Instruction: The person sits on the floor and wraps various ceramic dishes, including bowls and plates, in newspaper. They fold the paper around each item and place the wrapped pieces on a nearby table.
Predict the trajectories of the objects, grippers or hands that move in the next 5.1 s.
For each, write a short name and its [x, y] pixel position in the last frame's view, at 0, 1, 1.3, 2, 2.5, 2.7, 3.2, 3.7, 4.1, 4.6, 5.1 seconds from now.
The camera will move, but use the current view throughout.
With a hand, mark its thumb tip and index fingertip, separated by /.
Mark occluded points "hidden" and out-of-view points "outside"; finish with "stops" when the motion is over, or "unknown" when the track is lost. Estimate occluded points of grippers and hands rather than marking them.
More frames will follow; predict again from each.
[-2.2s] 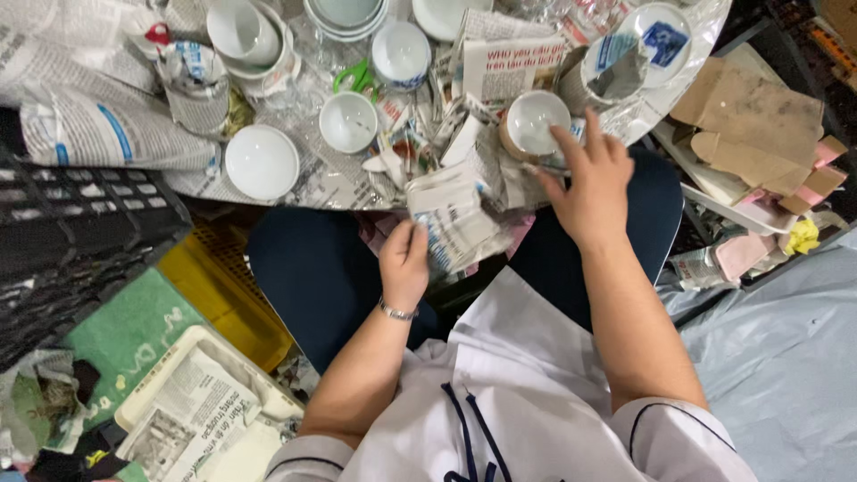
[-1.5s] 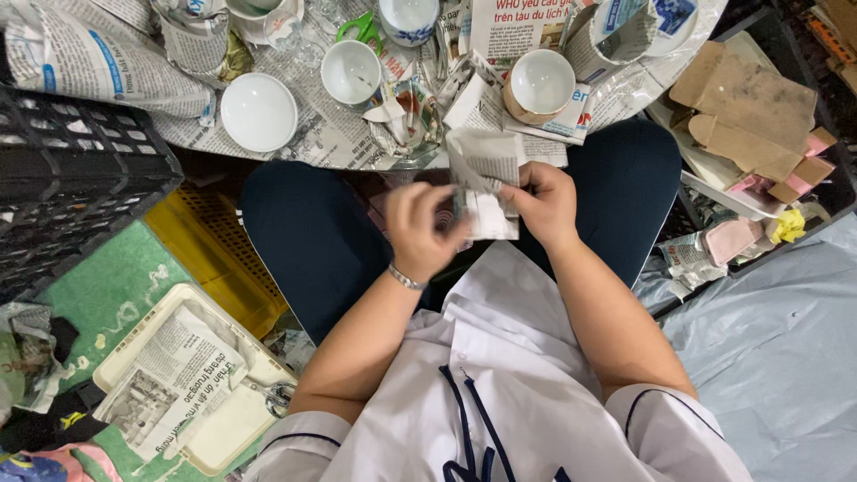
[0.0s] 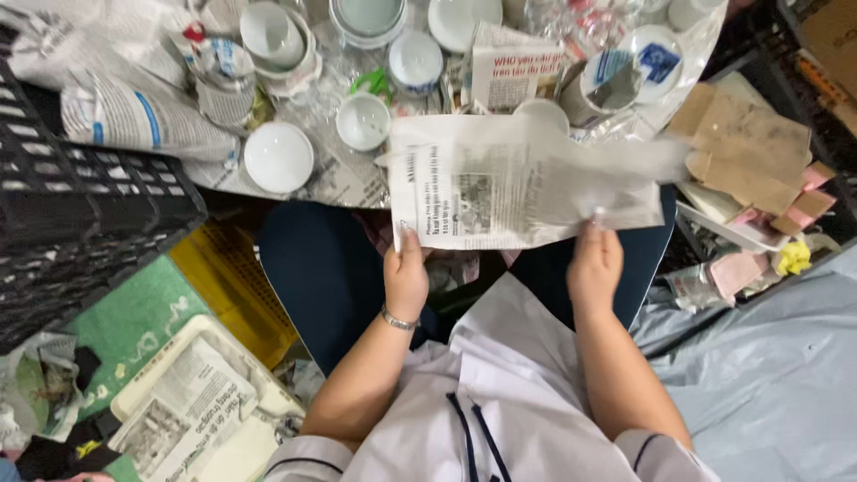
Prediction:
newspaper sheet: [525, 181] [613, 243] [620, 243] [611, 254] [619, 251] [622, 252] [609, 262] [608, 263] [604, 263] [598, 265] [603, 253]
white bowl with blue rim: hidden outside outside outside outside outside outside outside outside outside [244, 114]
left hand: [408, 231]/[432, 222] [600, 309]/[622, 249] [602, 317]/[614, 250] [537, 301]/[522, 252] [522, 289]/[507, 301] [523, 295]/[506, 306] [414, 252]/[411, 243] [305, 56]/[309, 4] outside outside [260, 160]/[259, 110]
right hand: [597, 219]/[580, 232] [672, 204]/[693, 193] [633, 259]/[648, 237] [601, 257]/[629, 224] [600, 252]/[637, 218] [594, 253]/[636, 215] [594, 254]/[635, 217] [599, 254]/[637, 219] [593, 253]/[632, 216] stops

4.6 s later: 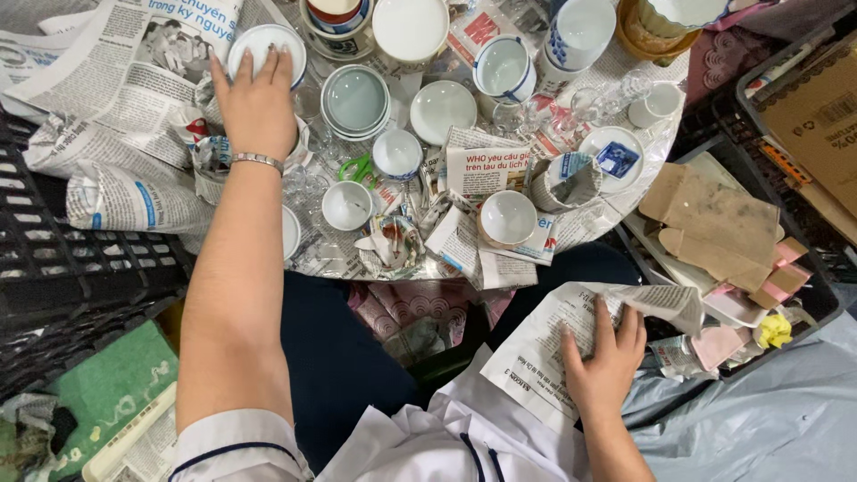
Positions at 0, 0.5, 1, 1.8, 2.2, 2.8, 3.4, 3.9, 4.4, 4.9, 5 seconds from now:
newspaper sheet: [573, 345] [578, 334] [574, 335] [576, 337] [573, 338] [577, 331] [597, 310] [619, 324] [598, 396] [553, 366] [562, 349]
white bowl with blue rim: [266, 56] [237, 197] [261, 227] [263, 219] [277, 219] stops
tall white ceramic cup: [274, 115] [274, 115] [274, 115] [274, 115] [274, 113] [255, 102] [561, 380] [562, 380] [555, 391] [548, 403] [554, 394]
left hand: [276, 82]/[282, 54] [249, 237]/[251, 194] [267, 244]/[271, 218] [299, 234]/[256, 207] [292, 137]/[268, 129] [265, 121]/[251, 125] [535, 392]/[521, 384] [539, 389]/[522, 382] [526, 409]/[528, 346] [541, 421]/[551, 372] [547, 414]/[554, 372]
right hand: [564, 332]/[599, 299] [567, 326]/[603, 294] [565, 328]/[598, 296] [567, 327]/[602, 295] [565, 328]/[599, 296] [566, 325]/[599, 293] [589, 317]/[596, 286] [538, 438]/[555, 398] [569, 404]/[575, 375] [582, 405]/[578, 389] [581, 390]/[580, 374]

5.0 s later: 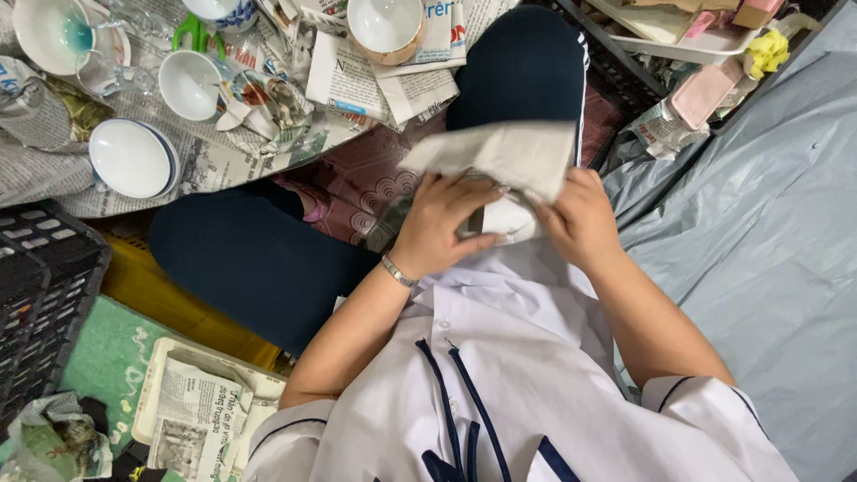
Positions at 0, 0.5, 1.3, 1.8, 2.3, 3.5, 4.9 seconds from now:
newspaper sheet: [498, 167] [494, 160] [504, 194] [506, 193] [503, 201] [498, 190] [374, 281]
tall white ceramic cup: [508, 218] [496, 214] [494, 219] hidden hidden hidden [376, 276]
left hand: [502, 241]/[498, 196] [503, 248]/[494, 191] [500, 232]/[505, 204] [494, 219]/[511, 191] [502, 266]/[489, 220] [493, 239]/[493, 183] [412, 290]/[391, 206]
right hand: [532, 201]/[527, 185] [519, 184]/[520, 141] [530, 253]/[516, 224] [533, 267]/[519, 217] [533, 249]/[515, 206] [520, 238]/[515, 184] [414, 296]/[399, 221]

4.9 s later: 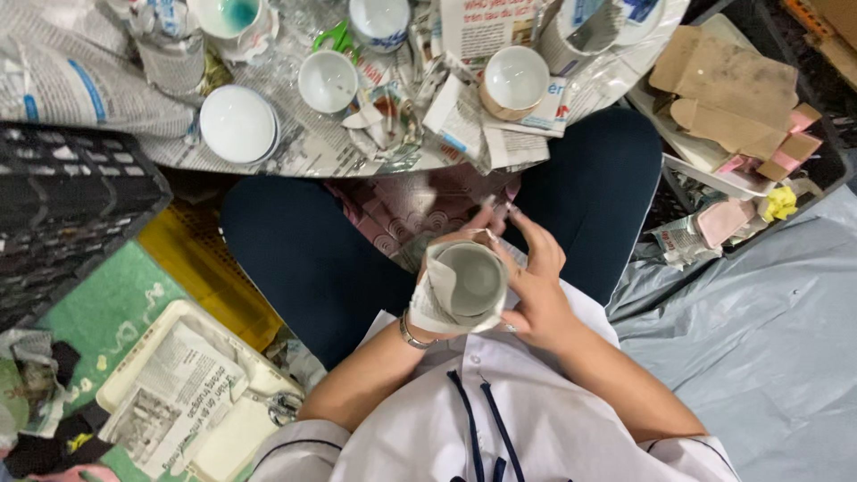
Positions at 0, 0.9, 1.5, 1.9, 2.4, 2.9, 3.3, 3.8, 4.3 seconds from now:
newspaper sheet: [455, 287] [469, 253] [460, 249] [465, 248] [469, 248] [468, 243] [468, 245] [473, 258] [474, 248]
left hand: [494, 304]/[488, 224] [490, 290]/[469, 222] [484, 273]/[460, 218] [479, 264]/[460, 223] [479, 258]/[471, 225] [477, 256]/[466, 219] [481, 261]/[471, 221] stops
right hand: [488, 311]/[488, 240] [469, 292]/[480, 265] [452, 283]/[468, 261] [458, 272]/[464, 263] [444, 275]/[459, 263] [451, 268]/[467, 266] [456, 283]/[466, 272] [458, 298]/[482, 265] [446, 282]/[473, 257]

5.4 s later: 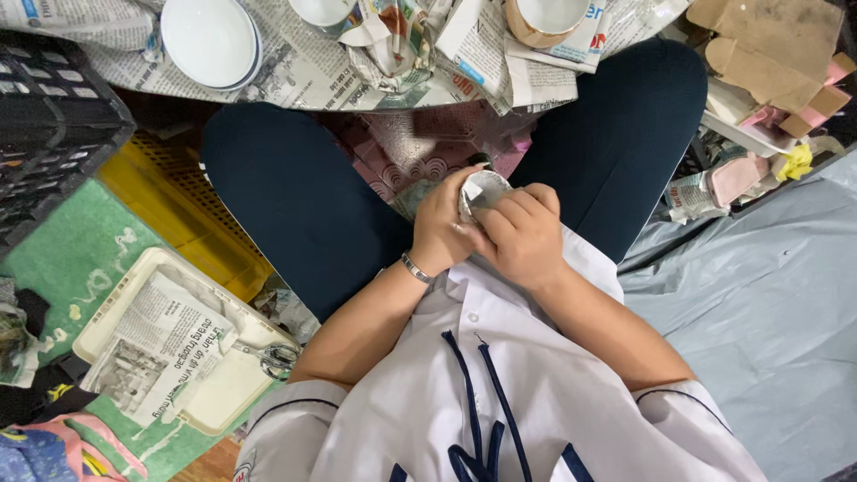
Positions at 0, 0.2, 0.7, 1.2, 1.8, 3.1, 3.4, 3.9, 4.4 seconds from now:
newspaper sheet: [482, 195] [483, 201] [490, 203] [480, 217] [502, 216] [593, 236] [592, 232] [593, 238] [585, 236]
left hand: [490, 213]/[480, 169] [494, 219]/[492, 178] [502, 230]/[493, 177] [499, 230]/[492, 195] [500, 218]/[503, 184] [614, 258]/[622, 199] [605, 254]/[615, 208] [607, 260]/[611, 216] [604, 249]/[610, 204]
right hand: [464, 228]/[483, 219] [461, 230]/[485, 227] [468, 227]/[499, 208] [467, 228]/[461, 184] [503, 250]/[508, 158] [567, 240]/[610, 211] [632, 271]/[661, 201] [607, 242]/[601, 206] [555, 252]/[609, 207]

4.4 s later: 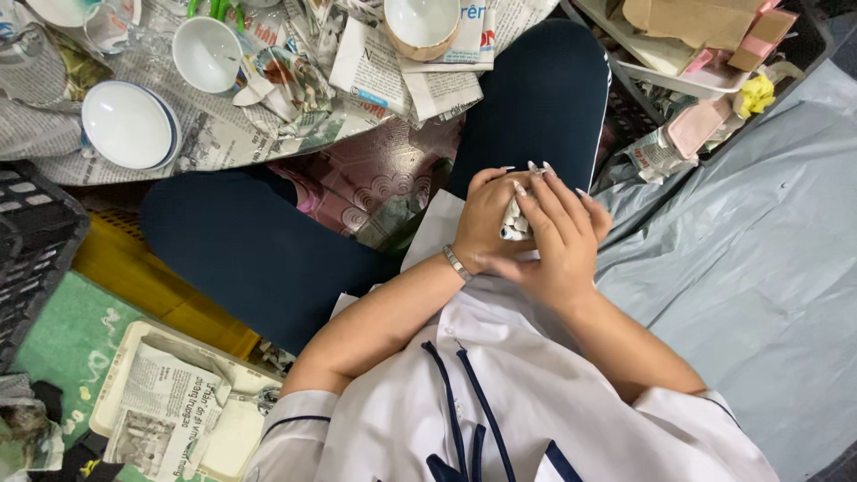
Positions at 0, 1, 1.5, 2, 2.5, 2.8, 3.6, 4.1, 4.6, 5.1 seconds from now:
newspaper sheet: [517, 221] [527, 208] [527, 206] [529, 200] [529, 195] [522, 208] [391, 252] [385, 267] [396, 251] outside
left hand: [546, 227]/[540, 182] [548, 214]/[541, 178] [542, 239]/[512, 146] [546, 214]/[521, 155] [533, 239]/[501, 140] [512, 296]/[475, 190] [432, 288]/[375, 275] [414, 285]/[350, 264] [421, 271]/[358, 257] [26, 158]/outside
right hand: [486, 246]/[522, 191] [509, 225]/[520, 178] [540, 208]/[529, 168] [515, 228]/[530, 164] [517, 198]/[535, 162] [557, 179]/[534, 155] [386, 190]/[348, 210] [391, 201]/[350, 196] [400, 191]/[367, 194] [405, 194]/[379, 193]

